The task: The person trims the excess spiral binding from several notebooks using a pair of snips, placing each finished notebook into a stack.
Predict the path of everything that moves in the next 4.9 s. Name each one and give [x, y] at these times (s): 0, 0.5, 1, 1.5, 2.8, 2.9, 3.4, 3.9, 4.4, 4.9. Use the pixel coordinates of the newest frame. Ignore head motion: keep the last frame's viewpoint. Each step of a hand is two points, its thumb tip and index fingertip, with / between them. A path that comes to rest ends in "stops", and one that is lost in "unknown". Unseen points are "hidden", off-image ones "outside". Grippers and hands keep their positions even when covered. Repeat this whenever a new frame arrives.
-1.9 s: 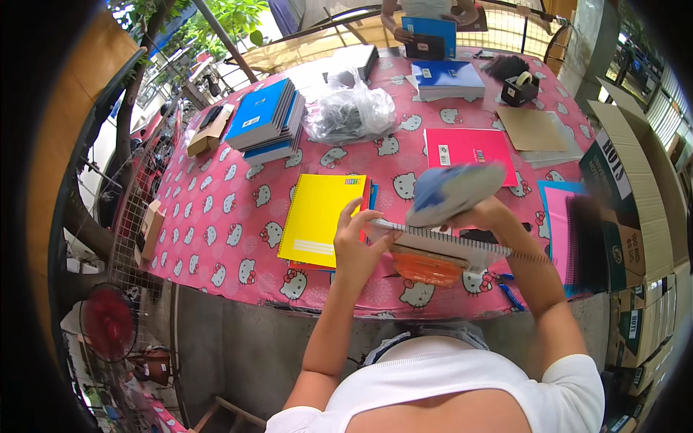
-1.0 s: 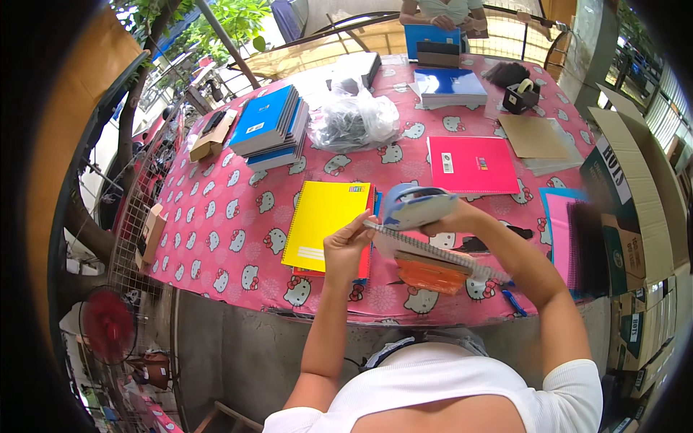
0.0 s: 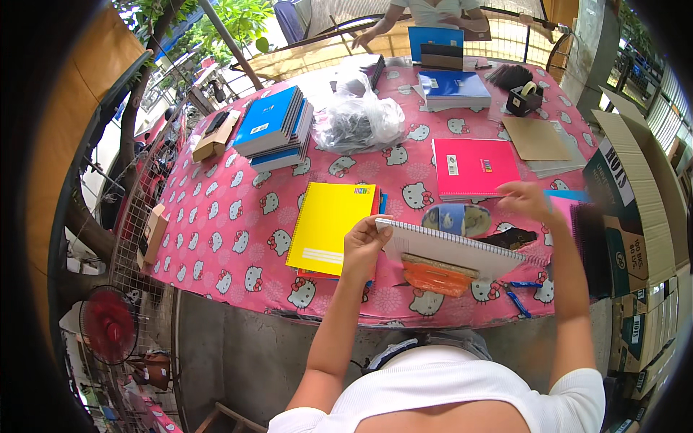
white spiral notebook: [449, 250] [466, 245] [467, 247] [470, 248] [478, 238] [477, 239] [474, 246] [472, 244] stops
left hand: [390, 230]/[388, 215] [442, 220]/[428, 194] [452, 227]/[441, 199] [453, 227]/[442, 202] [452, 242]/[459, 229] [455, 237]/[466, 230] [454, 241]/[449, 231] [457, 248]/[447, 239] [454, 248]/[456, 234] [454, 244]/[460, 233]
right hand: [501, 207]/[499, 193] [450, 219]/[452, 203] [464, 221]/[460, 210] [464, 226]/[471, 212] [493, 241]/[502, 231] [491, 242]/[500, 232] [487, 246]/[494, 237] stops

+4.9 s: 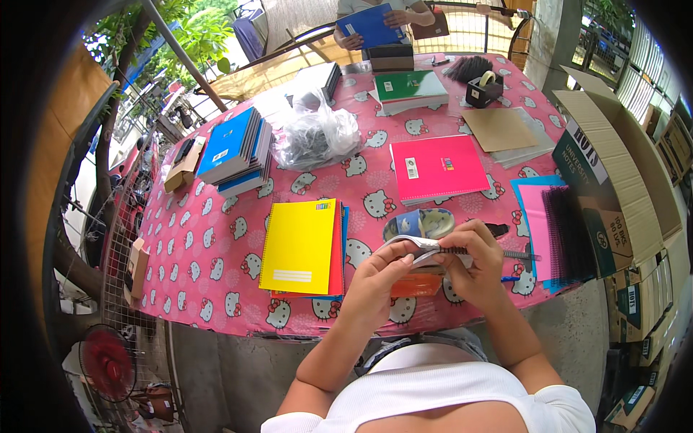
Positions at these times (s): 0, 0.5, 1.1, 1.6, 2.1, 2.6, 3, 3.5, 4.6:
white spiral notebook: [426, 252] [426, 250] [427, 256] [425, 256] [423, 258] [429, 258] [423, 262] [428, 260] [437, 260]
left hand: [409, 256]/[416, 243] [408, 256]/[415, 245] [408, 264]/[405, 253] [399, 266]/[390, 254] [388, 263]/[383, 246] [346, 261]/[329, 250] [354, 268]/[338, 252] [366, 275]/[354, 267] [372, 280]/[356, 261]
right hand: [440, 252]/[444, 242] [440, 247]/[446, 238] [443, 256]/[444, 246] [431, 258]/[435, 248] [428, 260]/[429, 249] [382, 260]/[379, 247] [368, 261]/[364, 253] [374, 258]/[371, 250] [381, 261]/[377, 250]

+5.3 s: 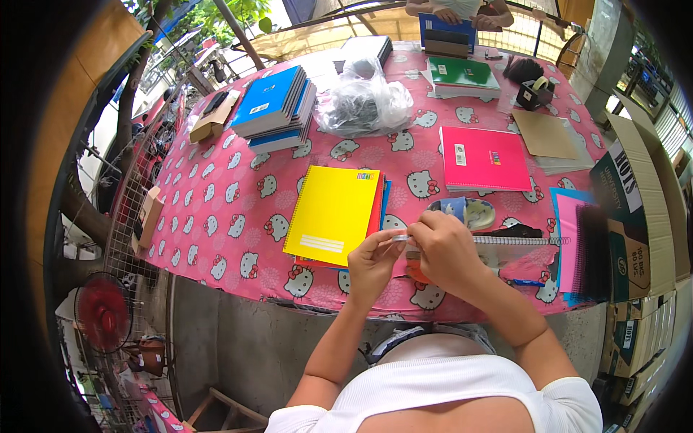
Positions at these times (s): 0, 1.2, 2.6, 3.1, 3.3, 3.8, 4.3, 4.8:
white spiral notebook: [476, 249] [468, 241] [355, 200] [342, 209] stops
orange and wood notebook holder: [420, 271] [420, 271] [420, 271] [420, 271] [420, 271] [449, 260] [455, 251] [459, 246]
left hand: [403, 246]/[401, 228] [407, 225]/[404, 217] [172, 207]/[202, 191] [375, 195]/[370, 176] [378, 198]/[371, 176] [432, 276]/[463, 240] [432, 260]/[466, 232] [433, 259]/[464, 234]
right hand: [416, 242]/[414, 235] [511, 312]/[529, 282] [521, 282]/[532, 268] [445, 190]/[437, 183] [450, 188]/[448, 188] [452, 187]/[443, 185] [453, 182]/[442, 180] [451, 189]/[443, 184]

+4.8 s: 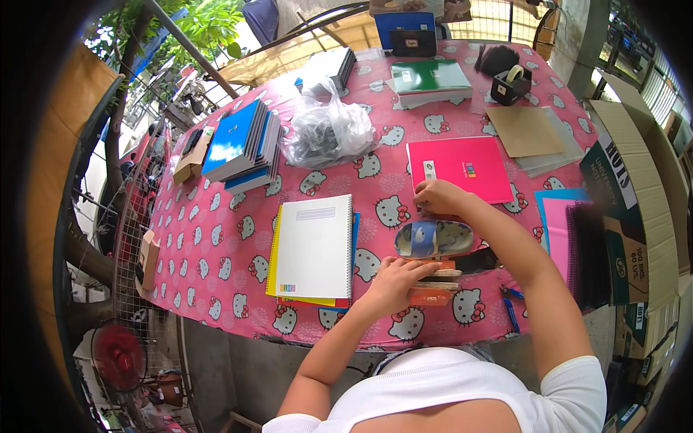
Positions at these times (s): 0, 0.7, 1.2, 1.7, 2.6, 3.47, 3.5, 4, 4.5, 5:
pink notebook: [460, 170] [457, 160] [442, 171] [435, 256] [416, 268] [405, 269] [404, 268] [396, 270] stops
orange and wood notebook holder: [428, 281] [392, 293] stops
black spiral binding coil: hidden hidden hidden hidden hidden hidden hidden [524, 257] [517, 293] [524, 289]
left hand: [408, 291]/[437, 264] [416, 176]/[407, 161] [410, 174]/[403, 166] [369, 254]/[360, 245] [390, 273]/[359, 243] [473, 281]/[472, 277] [474, 279]/[474, 276] [473, 280]/[473, 270] [479, 282]/[475, 276] [480, 287]/[476, 281]
right hand: [425, 210]/[417, 205] [433, 189]/[417, 158] [483, 196]/[489, 175] [478, 281]/[485, 262] [451, 298]/[470, 275] [572, 237]/[577, 235] [575, 238]/[579, 236] [540, 258]/[537, 251] [501, 286]/[506, 272] [510, 276]/[513, 270]

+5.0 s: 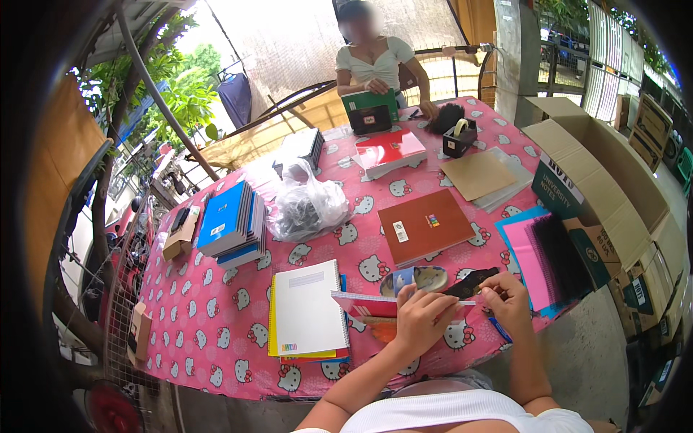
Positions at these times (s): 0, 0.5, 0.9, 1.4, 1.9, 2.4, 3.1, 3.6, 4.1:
right hand: [482, 291]/[484, 285] [472, 300]/[474, 292] [476, 309]/[475, 294] [478, 307]/[475, 297] [475, 307]/[472, 299] [474, 306]/[474, 296] [480, 307]/[475, 294] stops

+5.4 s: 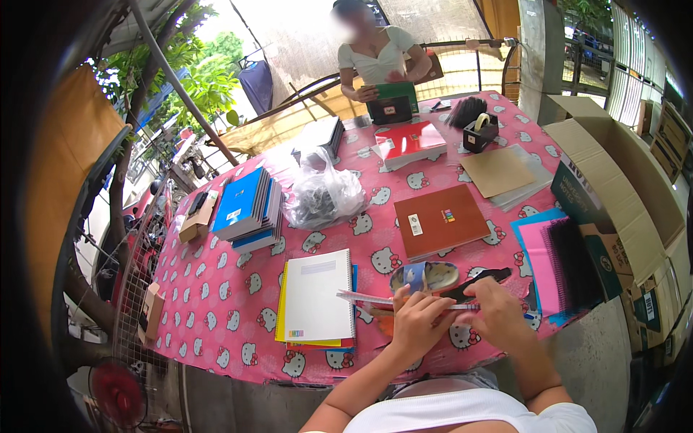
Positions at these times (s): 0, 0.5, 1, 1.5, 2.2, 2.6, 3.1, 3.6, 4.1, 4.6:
blue slipper: [424, 277] [424, 277] [421, 270] [489, 284] [439, 280] [415, 278] [384, 271] [445, 279] [453, 272] [453, 272]
pink notebook: [390, 303] [388, 309] [404, 302] [411, 307] [415, 309] [417, 309] [412, 305] [418, 306] [421, 301] [465, 301]
blue-handled snips: [531, 316] [531, 316] [531, 316] [531, 316] [531, 316] [531, 316] [531, 316] [531, 316] [531, 316] [478, 338]
black spiral binding coil: [476, 307] [464, 312] [455, 309] [460, 310] [446, 302] [438, 299] [428, 300] [430, 299] [434, 288] [475, 284]
left hand: [454, 312]/[451, 303] [452, 319]/[449, 306] [445, 315]/[440, 298] [442, 318]/[434, 303] [403, 306]/[390, 295] [382, 300]/[367, 285] [360, 295]/[346, 278] [358, 290]/[354, 280] [356, 279]/[354, 276] [444, 292]/[431, 290]
right hand: [461, 310]/[470, 301] [468, 316]/[468, 306] [442, 285]/[440, 272] [478, 295]/[478, 277] [453, 287]/[441, 268] [427, 287]/[415, 269] [409, 278]/[394, 257] [472, 285]/[467, 269] [501, 335]/[520, 312] [474, 345]/[489, 318]

